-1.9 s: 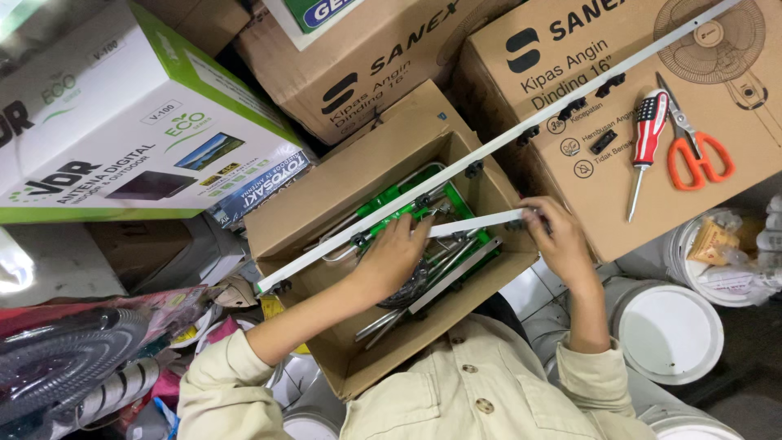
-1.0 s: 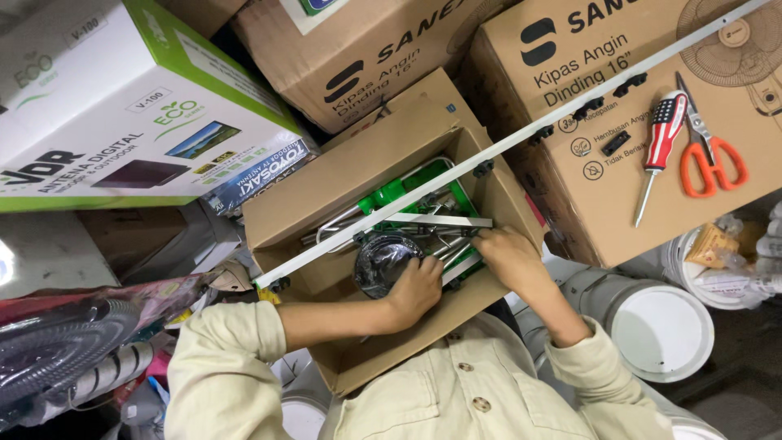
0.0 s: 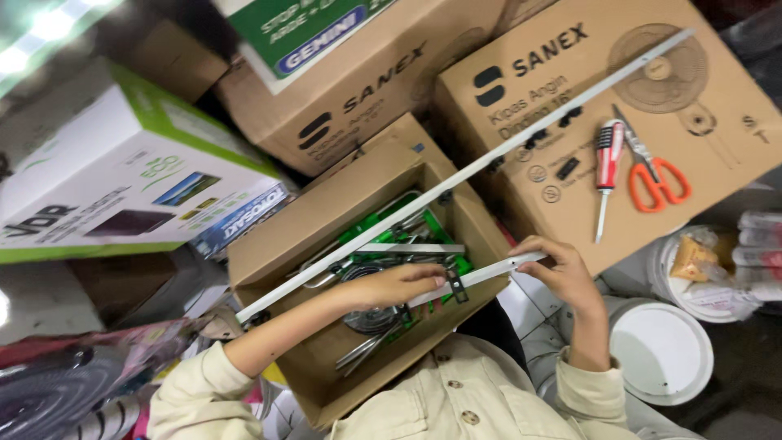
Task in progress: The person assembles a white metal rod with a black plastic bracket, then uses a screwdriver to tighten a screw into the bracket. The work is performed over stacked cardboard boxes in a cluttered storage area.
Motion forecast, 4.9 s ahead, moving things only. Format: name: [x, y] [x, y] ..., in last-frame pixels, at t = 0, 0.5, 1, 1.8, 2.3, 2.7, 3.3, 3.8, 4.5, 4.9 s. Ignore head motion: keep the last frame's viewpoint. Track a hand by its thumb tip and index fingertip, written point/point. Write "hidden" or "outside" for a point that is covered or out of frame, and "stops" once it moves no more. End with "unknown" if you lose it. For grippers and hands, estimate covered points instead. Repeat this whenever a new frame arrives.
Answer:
short white metal rod with black brackets: [470, 279] [500, 267] [532, 234] [515, 224] [503, 213] [505, 225] [506, 220] [509, 217] [517, 214] [516, 215]
black plastic bracket: [567, 169] [567, 169] [552, 187] [569, 201] [584, 187] [553, 186] [543, 191] [539, 190] stops
left hand: [444, 282]/[457, 281] [517, 273]/[522, 276] [528, 248]/[546, 221] [527, 205]/[538, 204] [511, 185]/[530, 185] [517, 193]/[528, 194] [517, 191]/[531, 191] [512, 182]/[518, 206] [522, 178]/[537, 179] [517, 184]/[526, 190]
right hand: [519, 268]/[515, 256] [539, 254]/[536, 244] [560, 194]/[543, 180] [571, 205]/[562, 193] [566, 200]/[569, 181] [540, 202]/[544, 186] [552, 197]/[552, 201] [549, 200]/[545, 204] [544, 200]/[541, 205] [538, 203]/[538, 207]

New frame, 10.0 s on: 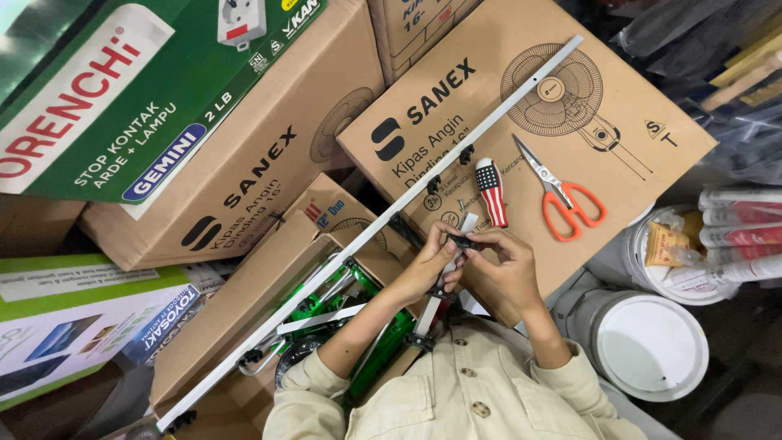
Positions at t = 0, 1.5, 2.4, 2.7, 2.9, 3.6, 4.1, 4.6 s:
black plastic bracket: [464, 242] [466, 245] [465, 244] [459, 239] [452, 232] [458, 240] stops
small metal screw: hidden hidden hidden hidden hidden hidden [490, 218] [470, 240]
left hand: [451, 241]/[457, 239] [454, 244]/[460, 240] [452, 242]/[457, 240] [448, 238]/[453, 236] [438, 233]/[443, 230] [444, 241]/[451, 236] stops
right hand: [470, 255]/[471, 237] [471, 256]/[473, 240] [469, 255]/[471, 238] [490, 243]/[494, 223] [508, 223]/[513, 209] [474, 206]/[463, 193] [490, 220]/[495, 209] [476, 247]/[479, 238]

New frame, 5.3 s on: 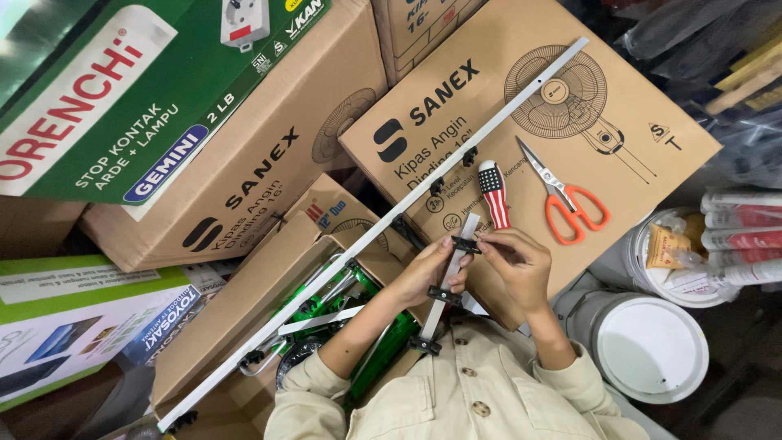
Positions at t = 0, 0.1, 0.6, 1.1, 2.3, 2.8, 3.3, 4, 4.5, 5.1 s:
left hand: [446, 236]/[473, 233] [447, 238]/[475, 232] [448, 235]/[468, 228] [448, 237]/[460, 240] stops
right hand: [483, 246]/[485, 235] [484, 245]/[485, 235] [483, 247]/[484, 237] [483, 245]/[487, 237] [484, 248]/[486, 238] [472, 252]/[480, 244] [480, 249]/[482, 241] [475, 256]/[475, 243] [470, 255]/[473, 244] [466, 254]/[474, 246]

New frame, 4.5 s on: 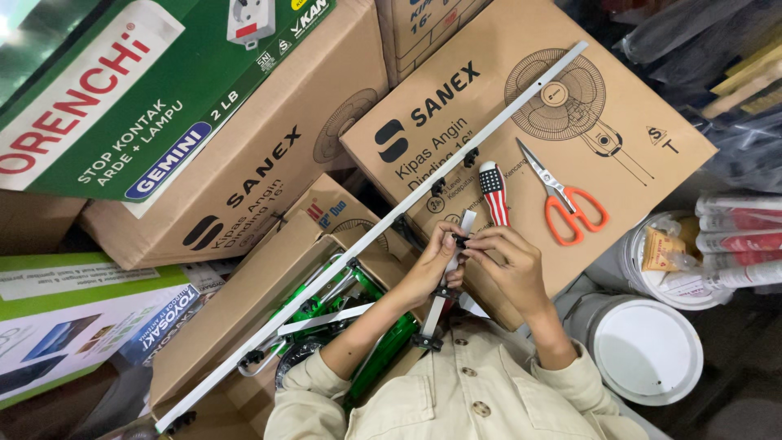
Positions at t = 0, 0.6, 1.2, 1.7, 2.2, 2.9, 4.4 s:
left hand: [450, 238]/[460, 239] [452, 240]/[458, 238] [451, 240]/[458, 239] [453, 241]/[461, 236] [454, 242]/[470, 230] [448, 243]/[462, 221] [453, 243]/[457, 235]

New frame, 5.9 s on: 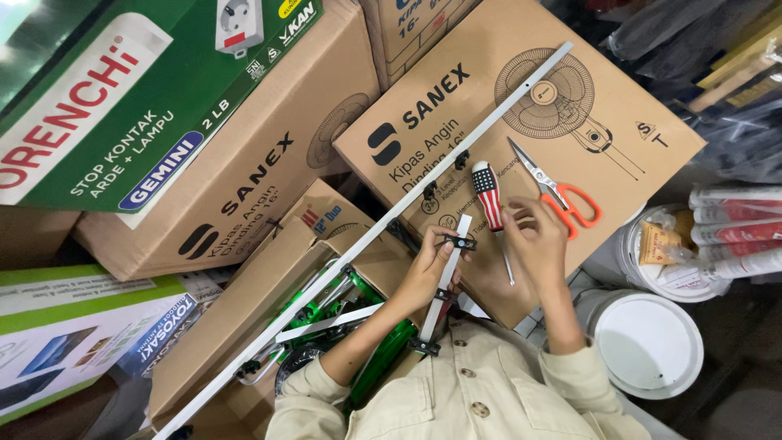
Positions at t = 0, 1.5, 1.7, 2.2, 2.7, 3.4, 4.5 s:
short white metal rod with black brackets: [445, 281] [447, 283] [447, 284] [444, 280] [446, 285] [444, 290] [446, 297]
American flag pattern screwdriver: [490, 204] [545, 219] [535, 228] [547, 243] [531, 252] [542, 262] [586, 274]
right hand: [500, 218]/[508, 198] [523, 226]/[551, 185] [523, 235]/[540, 195] [545, 264]/[545, 231] [584, 268]/[531, 241] [539, 287]/[522, 265] [648, 284]/[598, 253]

